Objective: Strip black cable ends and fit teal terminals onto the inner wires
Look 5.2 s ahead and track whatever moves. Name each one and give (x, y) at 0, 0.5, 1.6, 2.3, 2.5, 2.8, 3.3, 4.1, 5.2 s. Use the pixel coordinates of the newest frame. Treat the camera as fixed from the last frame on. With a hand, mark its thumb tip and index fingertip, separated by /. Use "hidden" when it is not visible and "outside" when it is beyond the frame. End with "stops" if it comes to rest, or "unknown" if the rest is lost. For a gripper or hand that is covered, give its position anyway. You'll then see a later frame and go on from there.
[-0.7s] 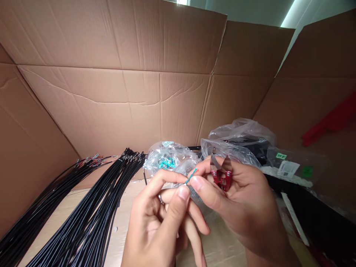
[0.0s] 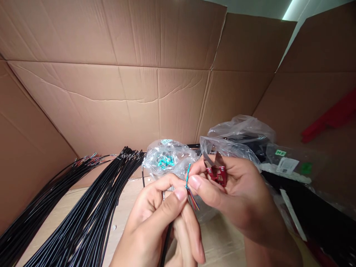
red thread snips: (216, 172) (216, 172) (218, 173) (222, 169) (224, 169) (230, 176) (224, 172) (217, 174) (224, 177)
black cable with colored inner wires: (185, 191) (188, 192) (180, 195) (188, 194) (190, 195) (192, 199) (183, 202) (184, 196) (181, 185)
left hand: (186, 182)/(197, 210) (192, 189)/(201, 217) (189, 195)/(193, 197) (194, 190)/(203, 211) (196, 189)/(206, 216) (186, 192)/(204, 210) (206, 203)/(208, 212) (192, 189)/(197, 226) (181, 189)/(183, 188)
right hand: (189, 177)/(194, 189) (190, 178)/(198, 187) (193, 179)/(197, 191) (193, 172)/(203, 188) (194, 172)/(204, 189) (196, 184)/(205, 199) (195, 179)/(206, 191) (190, 182)/(197, 191) (193, 179)/(194, 190)

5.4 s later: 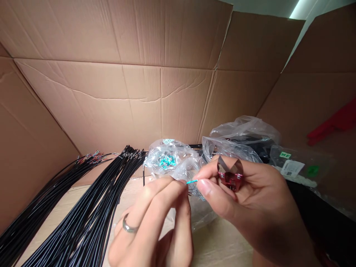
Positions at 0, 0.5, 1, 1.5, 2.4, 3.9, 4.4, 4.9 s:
red thread snips: (230, 178) (232, 178) (224, 180) (217, 156) (269, 183) (272, 185) (270, 185) (274, 158)
black cable with colored inner wires: (186, 184) (190, 185) (185, 184) (168, 190) (189, 201) (189, 211) (190, 212) (192, 199)
right hand: (199, 180)/(199, 192) (200, 183)/(207, 194) (194, 183)/(194, 188) (209, 158)/(210, 161) (244, 173)/(228, 188) (236, 172)/(221, 202) (236, 177)/(219, 197) (243, 152)/(228, 162)

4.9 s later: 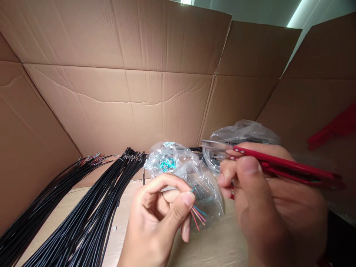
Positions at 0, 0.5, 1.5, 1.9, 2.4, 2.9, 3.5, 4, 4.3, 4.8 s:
red thread snips: (270, 163) (222, 158) (212, 179) (201, 173) (209, 176) (211, 174) (222, 177) (221, 178) (222, 185) (237, 176)
black cable with colored inner wires: (192, 202) (183, 185) (182, 181) (182, 177) (178, 182) (179, 185) (179, 181) (182, 185) (184, 186) (190, 191)
left hand: (196, 192)/(193, 202) (178, 188)/(186, 191) (171, 202)/(183, 187) (171, 192)/(180, 179) (186, 181)/(189, 190) (184, 180)/(190, 194) (185, 182)/(185, 188) (188, 182)/(196, 194) (188, 182)/(197, 206) (195, 189)/(202, 204)
right hand: (241, 157)/(227, 167) (210, 158)/(202, 147) (186, 177)/(192, 188) (188, 170)/(188, 179) (193, 173)/(190, 177) (184, 171)/(183, 171) (191, 170)/(187, 181) (191, 170)/(191, 183) (194, 171)/(194, 181) (204, 174)/(205, 189)

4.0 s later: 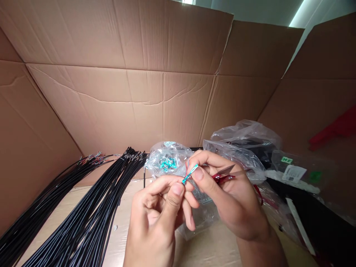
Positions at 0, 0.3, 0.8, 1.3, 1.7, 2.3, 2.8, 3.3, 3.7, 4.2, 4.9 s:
red thread snips: (222, 177) (223, 185) (238, 176) (238, 187) (229, 189) (220, 189) (220, 188) (218, 188) (233, 198) (227, 196) (228, 193)
black cable with colored inner wires: (183, 184) (185, 186) (191, 190) (186, 190) (176, 185) (181, 186) (184, 190) (175, 183) (177, 184) (179, 183) (183, 188)
left hand: (189, 182)/(197, 193) (189, 181)/(198, 205) (196, 188)/(202, 203) (192, 185)/(198, 223) (179, 181)/(185, 218) (185, 182)/(185, 217) (186, 187)/(189, 219) (174, 180)/(181, 210) (181, 185)/(184, 208) (180, 183)/(182, 207) (185, 185)/(188, 207)
right hand: (192, 169)/(192, 182) (195, 170)/(195, 180) (205, 174)/(206, 188) (198, 173)/(199, 187) (191, 176)/(195, 191) (184, 182)/(192, 207) (187, 182)/(197, 207) (181, 183)/(191, 208) (188, 184)/(187, 183) (187, 181)/(186, 178) (190, 185)/(191, 187)

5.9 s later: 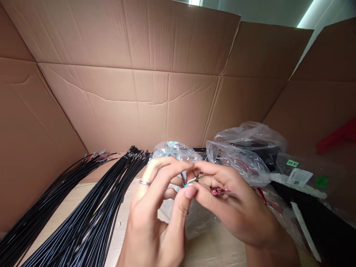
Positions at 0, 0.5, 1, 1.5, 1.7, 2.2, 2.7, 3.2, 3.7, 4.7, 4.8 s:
red thread snips: (219, 192) (226, 196) (225, 191) (227, 187) (227, 192) (228, 191) (224, 189) (226, 192) (230, 197) (226, 186) (225, 187)
black cable with colored inner wires: (185, 186) (190, 205) (189, 186) (185, 185) (185, 184) (185, 187) (186, 214) (191, 210) (195, 210) (191, 208) (196, 200)
left hand: (191, 190)/(196, 171) (191, 187)/(196, 200) (196, 183)/(191, 176) (192, 184)/(192, 191) (190, 184)/(190, 191) (191, 187)/(190, 190) (188, 189)/(195, 185) (190, 192)/(197, 203) (191, 194)/(186, 190) (193, 192)/(193, 191) (196, 190)/(189, 183)
right hand: (188, 184)/(188, 193) (190, 189)/(196, 203) (192, 179)/(197, 192) (191, 182)/(190, 187) (191, 182)/(196, 195) (192, 186)/(198, 201) (186, 181)/(194, 200) (190, 185)/(198, 204) (191, 186)/(192, 196) (192, 182)/(197, 199) (189, 180)/(192, 196)

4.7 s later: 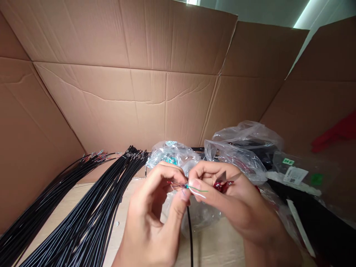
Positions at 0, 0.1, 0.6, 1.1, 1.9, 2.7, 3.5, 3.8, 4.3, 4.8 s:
red thread snips: (222, 184) (221, 185) (216, 189) (225, 186) (220, 182) (227, 182) (222, 188) (222, 191) (220, 188) (221, 174)
black cable with colored inner wires: (188, 206) (193, 199) (188, 197) (191, 198) (195, 195) (180, 198) (185, 205) (185, 206) (183, 204) (182, 199)
left hand: (190, 191)/(189, 190) (193, 188)/(186, 181) (182, 175)/(177, 168) (187, 184)/(199, 176) (197, 178)/(192, 169) (182, 184)/(192, 168) (189, 193)/(193, 169) (190, 194)/(198, 173) (187, 191)/(197, 172) (187, 185)/(192, 171)
right hand: (189, 181)/(194, 198) (186, 179)/(189, 195) (182, 177)/(189, 198) (190, 175)/(190, 192) (189, 170)/(191, 179) (207, 183)/(198, 172) (202, 189)/(195, 182) (203, 191)/(196, 191) (199, 191)/(194, 187) (189, 184)/(192, 177)

